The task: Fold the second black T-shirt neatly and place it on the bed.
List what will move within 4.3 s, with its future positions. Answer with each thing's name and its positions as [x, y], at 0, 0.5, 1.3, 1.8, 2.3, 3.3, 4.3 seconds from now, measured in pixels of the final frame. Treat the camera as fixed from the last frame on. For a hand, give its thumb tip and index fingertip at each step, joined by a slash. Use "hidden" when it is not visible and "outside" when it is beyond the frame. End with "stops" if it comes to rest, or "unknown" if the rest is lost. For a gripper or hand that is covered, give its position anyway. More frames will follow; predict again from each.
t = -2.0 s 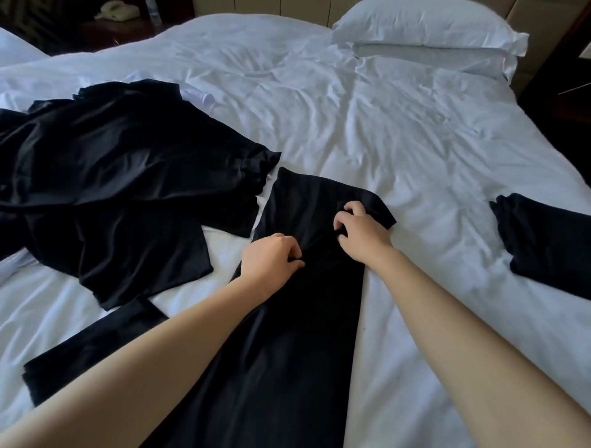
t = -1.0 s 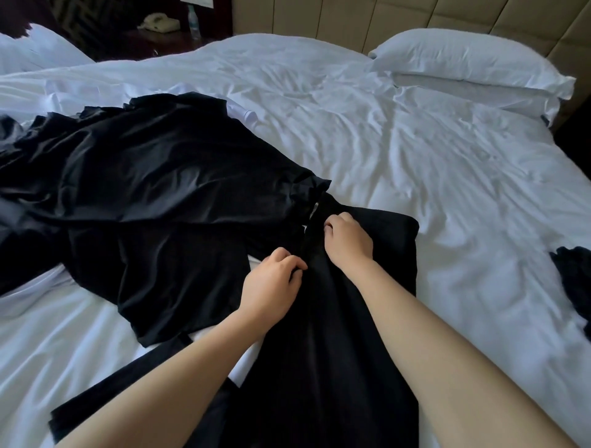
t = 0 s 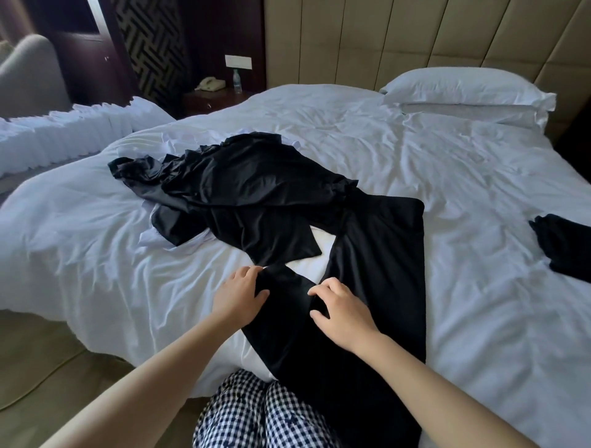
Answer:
plain-looking black T-shirt: [360, 305] [360, 302] [371, 318] [376, 315] stops
left hand: [268, 286]/[262, 264] [266, 287]/[252, 284] [339, 297]/[335, 315] [396, 345]/[394, 343] [341, 347]/[342, 312] [308, 379]/[296, 354] [304, 385]/[311, 371]
right hand: [312, 307]/[309, 289] [309, 326]/[305, 301] [401, 367]/[378, 349] [438, 388]/[418, 387] [372, 348]/[372, 318] [373, 443]/[368, 397] [421, 420]/[391, 412]

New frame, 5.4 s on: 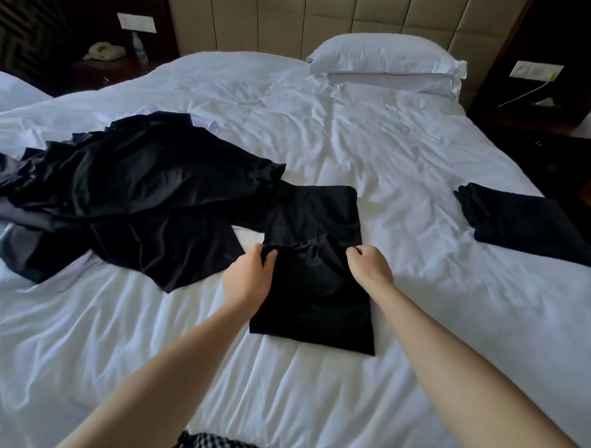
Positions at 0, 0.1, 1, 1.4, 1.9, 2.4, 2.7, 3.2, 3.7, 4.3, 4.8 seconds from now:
plain-looking black T-shirt: [312, 268] [312, 266] [314, 266] [314, 271] [325, 264] [349, 257] [359, 283] [400, 145] [356, 318] [338, 347] [332, 343]
left hand: [271, 247]/[263, 257] [272, 249]/[263, 261] [262, 332]/[269, 305] [274, 339]/[275, 305] [262, 280]/[261, 265] [273, 133]/[257, 115] [309, 73]/[304, 74] outside [292, 235]/[290, 231] [288, 277]/[282, 278] [291, 277]/[285, 275]
right hand: [354, 254]/[361, 262] [353, 256]/[360, 264] [353, 333]/[354, 308] [364, 355]/[347, 323] [390, 285]/[387, 275] [539, 144]/[536, 145] [577, 82]/[560, 85] outside [466, 254]/[456, 255] [403, 289]/[399, 290] [386, 286]/[387, 295]

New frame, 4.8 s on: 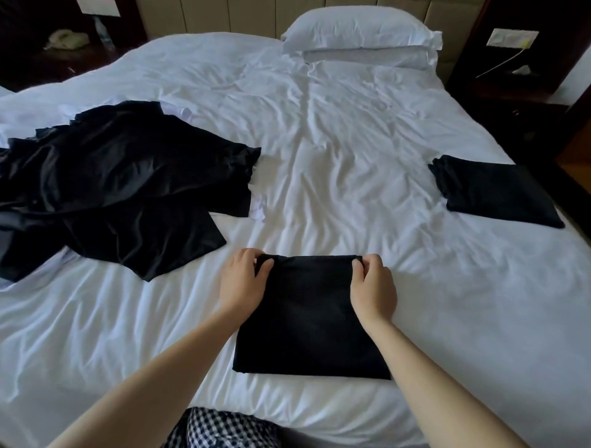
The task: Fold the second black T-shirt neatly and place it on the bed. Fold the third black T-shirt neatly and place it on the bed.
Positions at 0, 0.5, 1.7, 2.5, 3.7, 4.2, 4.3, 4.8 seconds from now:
plain-looking black T-shirt: [311, 316] [312, 311] [371, 249] [468, 189] [466, 182] stops
left hand: [269, 257]/[263, 256] [266, 280]/[251, 257] [348, 245]/[354, 214] [466, 175]/[477, 150] [448, 216]/[443, 190] [329, 239]/[319, 202] [315, 241]/[307, 205] [130, 238]/[126, 205]
right hand: [360, 259]/[362, 267] [361, 282]/[376, 267] [446, 257]/[450, 220] [539, 180]/[548, 154] [499, 211]/[501, 190] [383, 229]/[378, 197] [369, 227]/[364, 195] [179, 218]/[169, 190]

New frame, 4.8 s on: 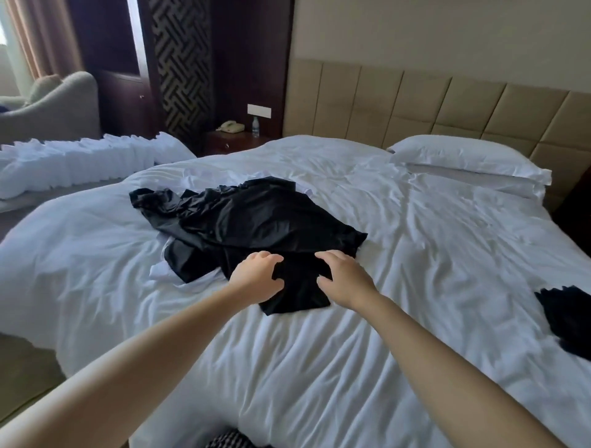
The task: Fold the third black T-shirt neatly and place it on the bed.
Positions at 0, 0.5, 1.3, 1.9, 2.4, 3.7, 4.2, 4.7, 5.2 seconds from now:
black T-shirt with white mountain logo: [272, 220] [272, 220] [271, 247] [280, 325] [285, 325] [293, 336] [298, 335] [440, 321] [481, 305]
left hand: [279, 277]/[281, 252] [226, 254]/[230, 235] [253, 280]/[256, 281] [258, 372]/[264, 367] [267, 326]/[270, 309] [296, 290]/[304, 281] [303, 254]/[310, 254] [453, 191]/[462, 191] [493, 191]/[481, 195]
right hand: [321, 274]/[316, 251] [258, 249]/[258, 231] [288, 271]/[284, 276] [290, 366]/[292, 370] [310, 307]/[306, 294] [352, 276]/[349, 266] [394, 263]/[392, 269] [587, 220]/[580, 226] [584, 224]/[581, 226]

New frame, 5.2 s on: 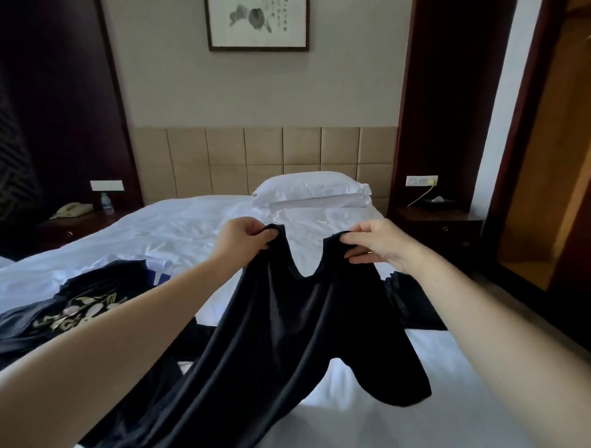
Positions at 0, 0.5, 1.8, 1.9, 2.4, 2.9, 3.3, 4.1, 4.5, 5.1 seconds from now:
black T-shirt with white mountain logo: [291, 342] [296, 173] [341, 398] [340, 402] [334, 403] [351, 389] [344, 387] [321, 383] [317, 379] [332, 387]
left hand: [275, 233]/[269, 239] [269, 80]/[265, 83] outside outside outside [214, 425]/[212, 403] [213, 429]/[216, 423] [129, 380]/[133, 372] [134, 405]/[119, 393] outside/[173, 421]
right hand: [340, 240]/[341, 241] [367, 90]/[364, 91] outside outside outside [251, 370]/[245, 371] [226, 390]/[235, 387] [189, 357]/[182, 344] [188, 358]/[173, 353] [198, 420]/[200, 396]

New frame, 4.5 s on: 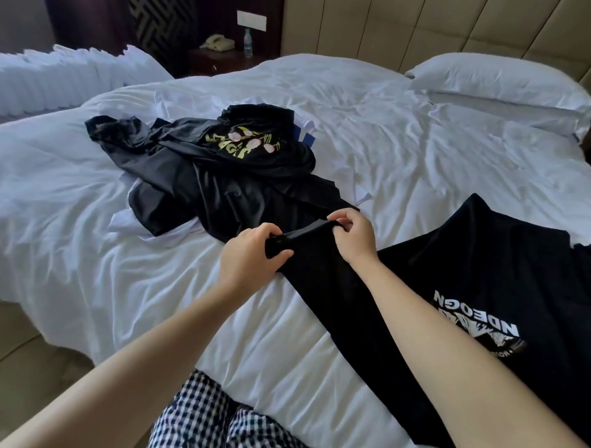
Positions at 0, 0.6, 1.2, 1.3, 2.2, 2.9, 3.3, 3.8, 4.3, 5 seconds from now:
black T-shirt with white mountain logo: [480, 319] [493, 335] [493, 335] [493, 335] [473, 320] [488, 333] [493, 333] [462, 340] [422, 299] [422, 306]
left hand: [290, 247]/[278, 231] [319, 304]/[321, 279] outside/[497, 405] outside/[542, 431] outside outside outside [455, 354]/[454, 372] [328, 332]/[322, 339] [340, 355]/[352, 335]
right hand: [338, 229]/[327, 217] [346, 292]/[347, 270] outside/[574, 442] outside outside outside outside [464, 231]/[457, 229] [294, 250]/[285, 248] [382, 336]/[368, 322]

